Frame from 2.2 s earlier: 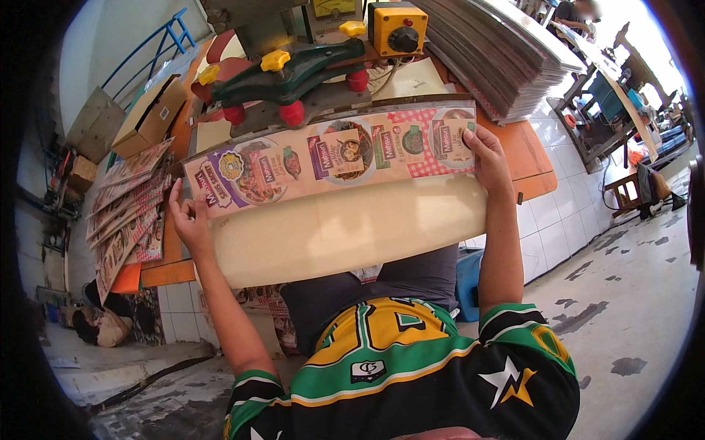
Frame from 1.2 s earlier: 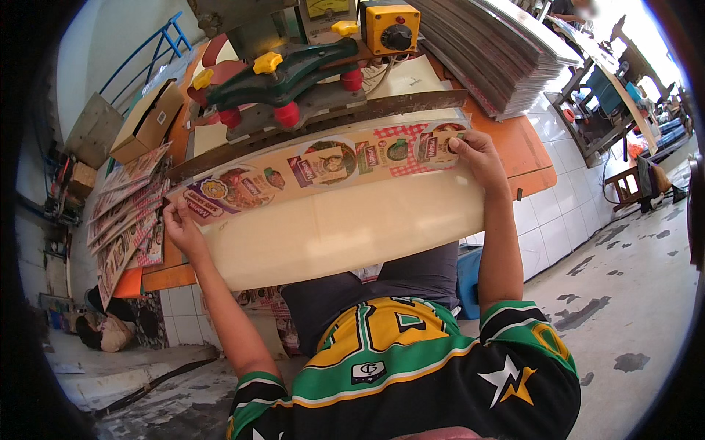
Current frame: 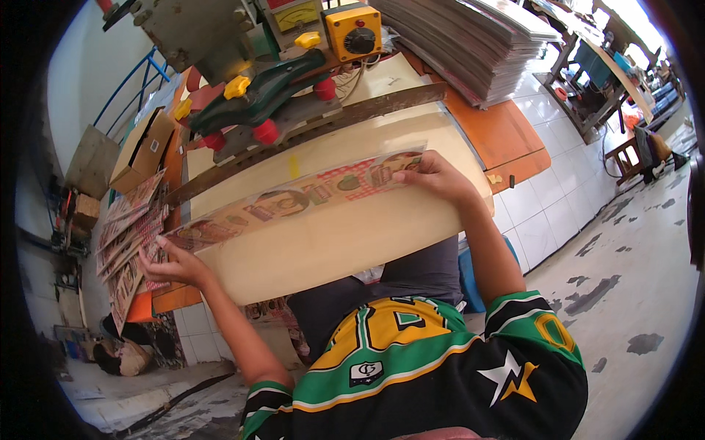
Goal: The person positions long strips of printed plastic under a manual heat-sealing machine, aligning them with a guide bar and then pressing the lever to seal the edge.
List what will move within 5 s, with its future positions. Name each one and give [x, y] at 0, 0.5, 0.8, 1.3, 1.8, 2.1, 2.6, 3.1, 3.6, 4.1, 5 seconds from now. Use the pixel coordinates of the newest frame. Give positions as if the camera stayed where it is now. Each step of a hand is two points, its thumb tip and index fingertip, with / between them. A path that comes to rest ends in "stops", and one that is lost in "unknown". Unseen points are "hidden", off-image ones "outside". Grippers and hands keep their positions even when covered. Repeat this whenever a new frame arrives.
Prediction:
printed sauce display strip in clear plastic: [275, 203] [259, 219] [268, 218] [268, 221] [260, 224] [247, 234] [366, 224] [490, 189] [518, 169] [480, 175] [279, 213]
thin clear plastic offcut: hidden hidden hidden hidden [365, 186] [317, 202] [162, 277] [139, 306] [130, 352] [204, 394] hidden
left hand: [159, 239]/[143, 249] [365, 192]/[358, 168] [389, 183]/[386, 173] [389, 177]/[387, 172] [350, 167]/[358, 170] [269, 183]/[286, 185] [96, 290]/[99, 289] [113, 309]/[114, 302] [110, 351]/[112, 350] [163, 421]/[165, 420] [311, 349]/[305, 303]
right hand: [394, 178]/[385, 172] [367, 205]/[359, 197] [369, 206]/[365, 202] [372, 203]/[374, 204] [369, 207]/[361, 201] [372, 206]/[364, 199] [500, 165]/[492, 157] [601, 150]/[593, 134] [616, 161]/[608, 148] [590, 158]/[581, 145] [446, 160]/[430, 146]

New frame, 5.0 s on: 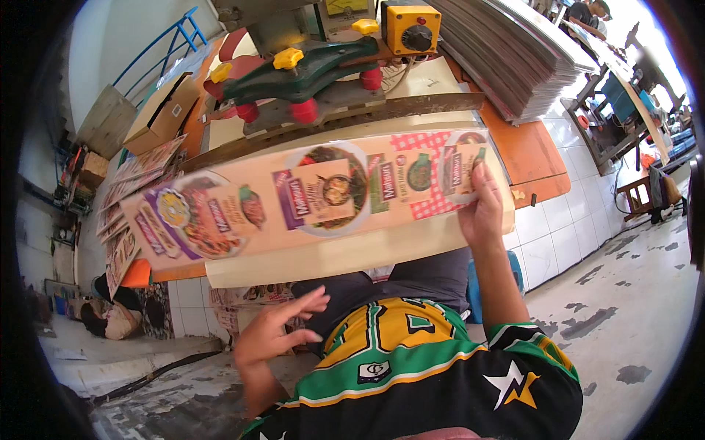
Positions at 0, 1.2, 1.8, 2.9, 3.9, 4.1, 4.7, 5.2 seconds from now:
printed sauce display strip in clear plastic: [303, 196] [135, 164] [142, 173] [145, 171] [146, 161] stops
left hand: [319, 339]/[318, 291] [110, 190]/[117, 199] [130, 194]/[137, 198] [136, 183]/[136, 183] [179, 225]/[177, 215] [214, 237]/[213, 229] [238, 239]/[239, 232] [238, 240]/[238, 233]
right hand: [478, 169]/[464, 153] [431, 209]/[426, 212] unknown

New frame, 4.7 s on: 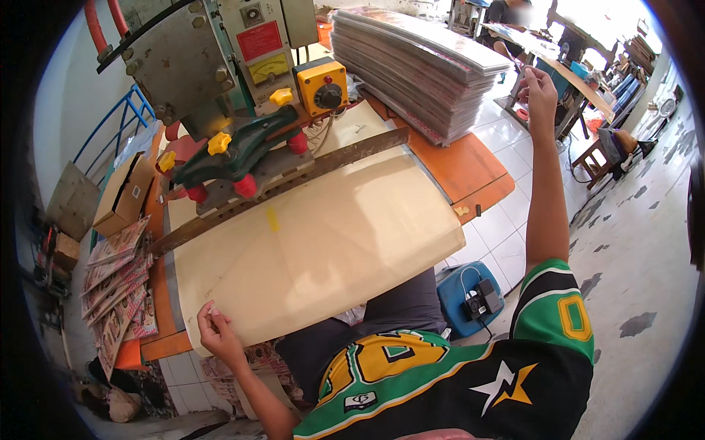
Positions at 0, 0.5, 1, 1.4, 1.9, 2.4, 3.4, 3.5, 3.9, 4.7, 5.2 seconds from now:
right hand: [527, 70]/[524, 70] [516, 60]/[515, 65] [512, 57]/[513, 66] [513, 58]/[514, 64] [512, 57]/[514, 64] [509, 55]/[514, 69] [507, 55]/[515, 69] [508, 54]/[517, 70] [508, 50]/[521, 67] [530, 54]/[524, 67] [531, 71]/[516, 74]

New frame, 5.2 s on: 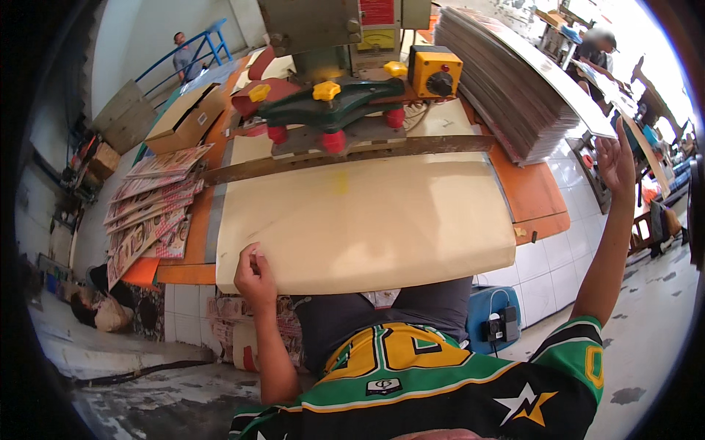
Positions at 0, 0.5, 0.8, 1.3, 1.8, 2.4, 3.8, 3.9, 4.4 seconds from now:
printed sauce display strip in clear plastic: [540, 62] [559, 70] [576, 84] [619, 101] [471, 215] [373, 206] [364, 215] [365, 215] [369, 203]
left hand: [258, 253]/[257, 245] [260, 252]/[259, 245] [260, 252]/[259, 246] [261, 251]/[260, 245] [248, 242]/[264, 236] [220, 197]/[229, 195] [227, 203]/[233, 209] [226, 203]/[233, 209] [218, 213]/[223, 208]
right hand: [616, 124]/[602, 122] [636, 146]/[633, 138] [647, 202]/[654, 193] [625, 241]/[622, 229] [597, 221]/[589, 208] [516, 160]/[502, 151] [486, 169]/[478, 167] [485, 169]/[476, 167] [500, 167]/[492, 167]

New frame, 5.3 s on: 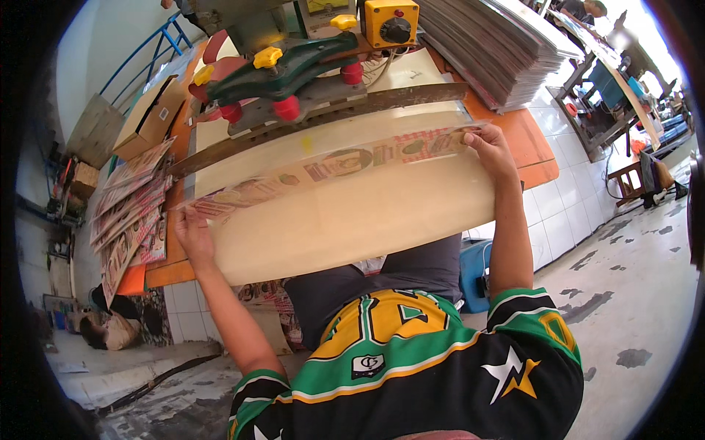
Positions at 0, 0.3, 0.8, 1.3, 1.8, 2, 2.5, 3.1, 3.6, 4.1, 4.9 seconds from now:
printed sauce display strip in clear plastic: [328, 169] [330, 184] [331, 168] [332, 161] [339, 169] [332, 162] [332, 168] [330, 166] [328, 160] [326, 156] [325, 153]
left hand: [190, 210]/[192, 201] [184, 214]/[188, 202] [190, 209]/[194, 198] [205, 201]/[209, 193] [202, 209]/[207, 195] [203, 202]/[208, 193] [206, 196]/[203, 193] [210, 199]/[206, 184] [211, 198]/[206, 184] [218, 192]/[212, 183] [221, 188]/[212, 181]
right hand: [466, 136]/[458, 130] [470, 141]/[455, 138] [482, 131]/[469, 126] [468, 126]/[454, 123] [478, 123]/[462, 115] [467, 125]/[456, 120] [451, 128]/[452, 113] [444, 127]/[449, 124] [450, 130]/[448, 121] [446, 125]/[443, 117] [445, 125]/[443, 118]

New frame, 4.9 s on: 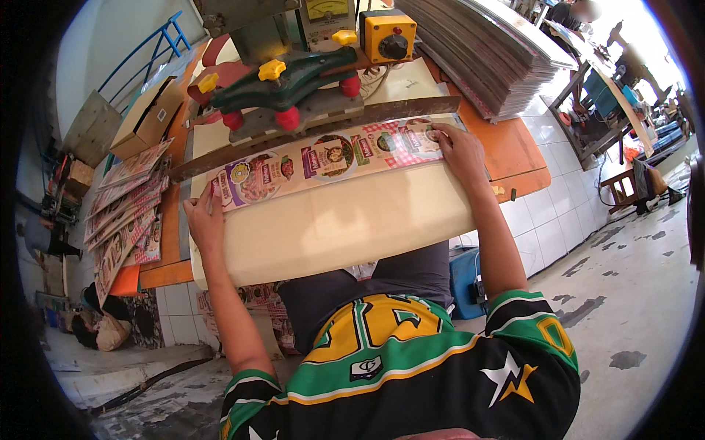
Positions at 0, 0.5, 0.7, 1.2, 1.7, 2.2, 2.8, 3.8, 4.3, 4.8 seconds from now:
left hand: [217, 191]/[208, 184] [216, 194]/[209, 184] [218, 192]/[211, 184] [217, 194]/[210, 186] [216, 194]/[209, 185] [216, 194]/[210, 185] [222, 215]/[210, 202] stops

